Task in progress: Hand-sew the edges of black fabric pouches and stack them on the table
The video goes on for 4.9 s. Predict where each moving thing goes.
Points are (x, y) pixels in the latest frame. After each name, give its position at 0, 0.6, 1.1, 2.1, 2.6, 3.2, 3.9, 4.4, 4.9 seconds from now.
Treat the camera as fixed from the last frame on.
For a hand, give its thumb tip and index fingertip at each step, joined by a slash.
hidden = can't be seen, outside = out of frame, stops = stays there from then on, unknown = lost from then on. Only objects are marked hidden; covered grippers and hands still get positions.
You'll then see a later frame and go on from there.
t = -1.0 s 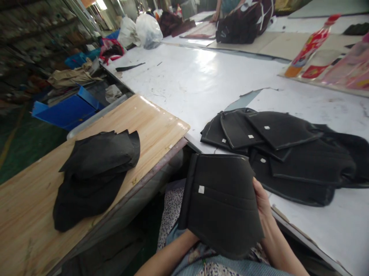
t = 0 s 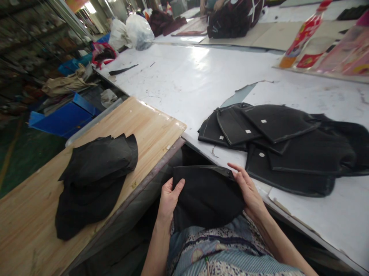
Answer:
black fabric pouch: (208, 196) (203, 197) (202, 197) (204, 197) (210, 199) (207, 200) (215, 196) (211, 199) (215, 210)
left hand: (185, 180)/(185, 174) (175, 179)/(177, 185) (173, 179)/(174, 186) (173, 180)/(175, 187) (199, 188)/(196, 184) (191, 188)/(192, 195) (209, 183)/(208, 192) (212, 184)/(209, 190) (211, 188)/(211, 195)
right hand: (237, 171)/(229, 164) (226, 174)/(229, 179) (225, 175)/(229, 180) (221, 178)/(227, 182) (217, 181)/(223, 184) (219, 183)/(223, 185) (213, 192)/(221, 190) (209, 193)/(216, 196) (215, 188)/(218, 185)

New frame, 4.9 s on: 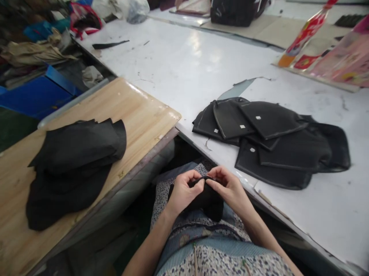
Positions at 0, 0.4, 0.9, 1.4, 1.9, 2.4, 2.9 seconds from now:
black fabric pouch: (205, 199) (208, 199) (210, 201) (209, 200) (207, 199) (206, 199) (199, 188)
left hand: (203, 179)/(202, 185) (205, 180)/(203, 185) (205, 183)/(203, 186) (206, 181)/(202, 185) (208, 183)/(204, 185) (209, 185)/(203, 187) (194, 176)/(190, 182)
right hand: (207, 179)/(209, 176) (209, 180)/(212, 176) (209, 182)/(209, 177) (217, 186)/(210, 178) (211, 182)/(213, 184) stops

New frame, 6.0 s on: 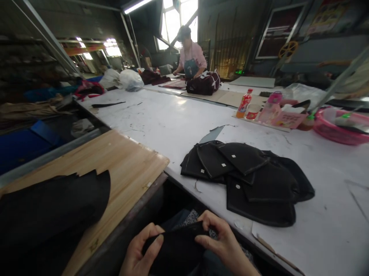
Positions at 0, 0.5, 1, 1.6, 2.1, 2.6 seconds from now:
black fabric pouch: (178, 249) (174, 251) (173, 244) (173, 247) (175, 249) (178, 238)
left hand: (164, 236)/(165, 245) (155, 239)/(155, 249) (150, 243)/(148, 256) (155, 243)/(160, 245) (164, 240)/(169, 242) (176, 240)/(176, 242)
right hand: (196, 237)/(209, 235) (196, 236)/(204, 236) (193, 234)/(202, 236) (190, 235)/(193, 236) (187, 232)/(188, 236) (183, 238)/(186, 239)

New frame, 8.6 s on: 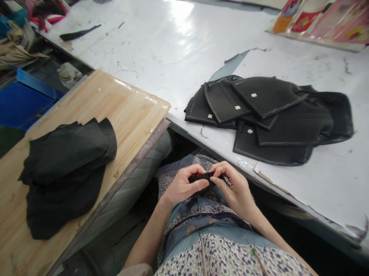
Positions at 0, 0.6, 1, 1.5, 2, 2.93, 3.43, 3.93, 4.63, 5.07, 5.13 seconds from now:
black fabric pouch: (205, 180) (200, 181) (188, 185) (189, 180) (186, 179) (183, 183) (104, 155) (19, 124) stops
black fabric pouch: (269, 95) (269, 95) (269, 95) (269, 95) (269, 95) (269, 95) (269, 95) (271, 93) (227, 125) (203, 152) (199, 153)
left hand: (209, 179)/(204, 182) (207, 180)/(196, 187) (183, 176)/(176, 186) (189, 179)/(180, 189) (180, 172)/(174, 183) (161, 166)/(160, 176) unknown
right hand: (213, 176)/(216, 180) (206, 177)/(211, 181) (203, 182)/(206, 178) (188, 186)/(194, 182) (202, 175)/(206, 177) (205, 169)/(209, 172) (231, 132)/(230, 139) (262, 109)/(260, 112) (237, 158)/(234, 161) (241, 150)/(237, 145) (236, 153)/(233, 147)

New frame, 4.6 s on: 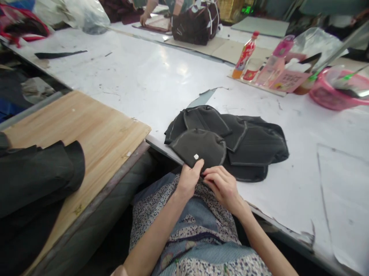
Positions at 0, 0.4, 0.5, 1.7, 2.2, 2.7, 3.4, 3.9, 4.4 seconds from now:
black fabric pouch: (199, 149) (180, 174) (176, 176) (157, 193) (169, 185) (159, 201) (166, 202) (157, 192) (159, 195)
left hand: (204, 159)/(203, 156) (175, 191)/(173, 191) (170, 193)/(170, 194) (150, 210)/(150, 199) unknown
right hand: (208, 179)/(207, 182) (212, 171)/(211, 166) (208, 174)/(207, 168) (177, 189)/(174, 184) (188, 183)/(184, 175) (185, 183)/(183, 176) (188, 174)/(185, 176) (197, 171)/(186, 173) (178, 184)/(180, 171)

